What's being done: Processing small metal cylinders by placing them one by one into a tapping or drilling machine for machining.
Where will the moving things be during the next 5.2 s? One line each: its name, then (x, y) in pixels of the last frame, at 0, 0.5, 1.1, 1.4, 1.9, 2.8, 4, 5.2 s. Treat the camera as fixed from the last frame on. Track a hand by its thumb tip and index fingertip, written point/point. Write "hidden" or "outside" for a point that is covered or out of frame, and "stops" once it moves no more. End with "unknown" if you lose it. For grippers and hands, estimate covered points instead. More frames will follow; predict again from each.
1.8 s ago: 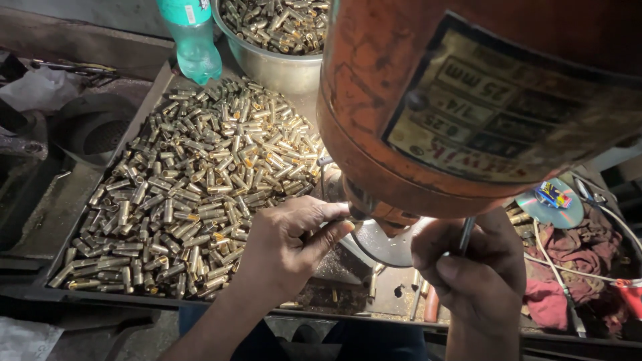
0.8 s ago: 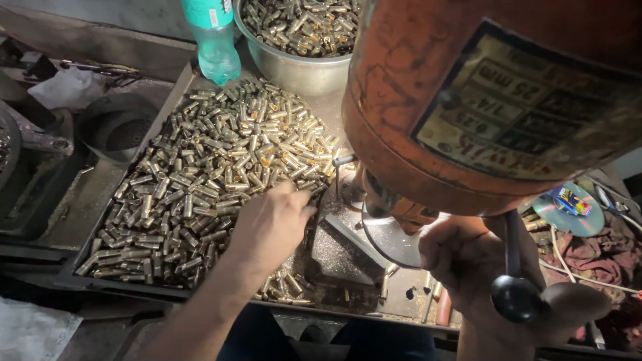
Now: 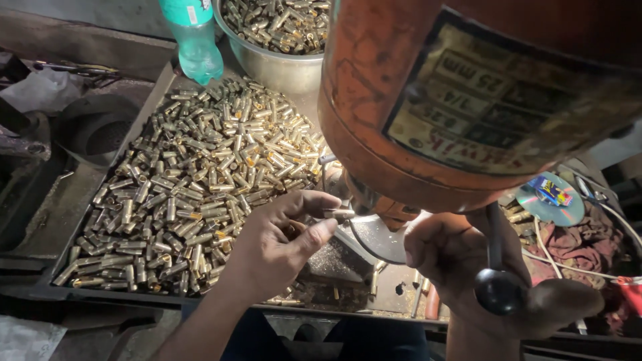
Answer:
drill press feed lever with black knob: (497, 274) (469, 260) (475, 262) (498, 275) (495, 275) (488, 273) (501, 278) (501, 276)
small brass cylinder: (339, 214) (352, 216) (352, 217) hidden hidden hidden hidden hidden
left hand: (332, 223)/(337, 208) (345, 224)/(342, 208) (344, 227)/(344, 210) (306, 199)/(312, 191) (283, 209)/(286, 208) (342, 226)/(341, 212) (284, 187)/(288, 184) (330, 217)/(336, 203)
right hand: (604, 308)/(452, 180) (477, 280)/(435, 223) (474, 253)/(444, 190) (498, 224)/(419, 230) (478, 221)/(416, 245) (477, 267)/(433, 205) (578, 303)/(453, 195) (490, 234)/(453, 191)

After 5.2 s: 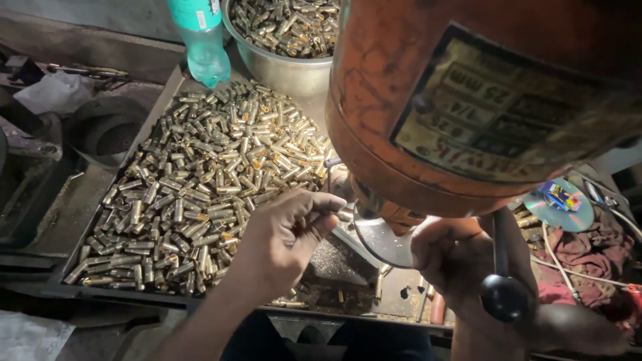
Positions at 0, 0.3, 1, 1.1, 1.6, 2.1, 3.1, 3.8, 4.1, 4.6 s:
drill press feed lever with black knob: (503, 280) (492, 275) (456, 250) (467, 257) (500, 273) (499, 275) (466, 261) (493, 274) stops
small brass cylinder: hidden hidden hidden hidden hidden hidden (355, 219) (338, 205) hidden hidden
left hand: (332, 219)/(338, 206) (349, 227)/(345, 210) (350, 226)/(345, 213) (350, 226)/(346, 211) (283, 181)/(286, 183) (283, 205)/(285, 202) (349, 228)/(345, 212) (326, 211)/(329, 204) (296, 200)/(298, 199) (294, 209)/(290, 208)
right hand: (491, 237)/(455, 194) (500, 269)/(444, 198) (451, 259)/(443, 202) (470, 268)/(440, 217) (608, 308)/(464, 187) (603, 300)/(469, 194) (458, 268)/(444, 197) (560, 312)/(441, 196) (566, 314)/(443, 189) (571, 324)/(447, 190)

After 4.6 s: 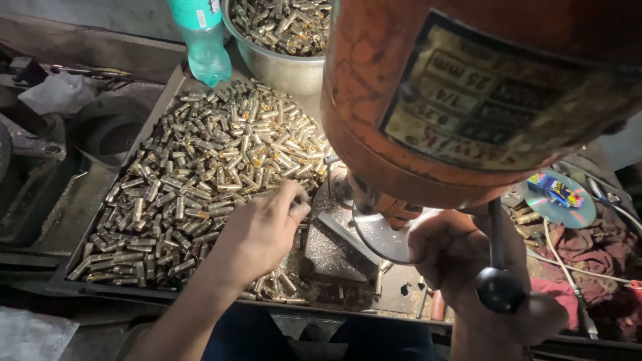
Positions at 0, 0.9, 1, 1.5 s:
drill press feed lever with black knob: (499, 271) (467, 257) (464, 255) (492, 271)
left hand: (296, 208)/(293, 207) (353, 226)/(348, 211) stops
right hand: (571, 321)/(448, 189) (462, 265)/(440, 199) (453, 259)/(445, 189) (536, 289)/(447, 195)

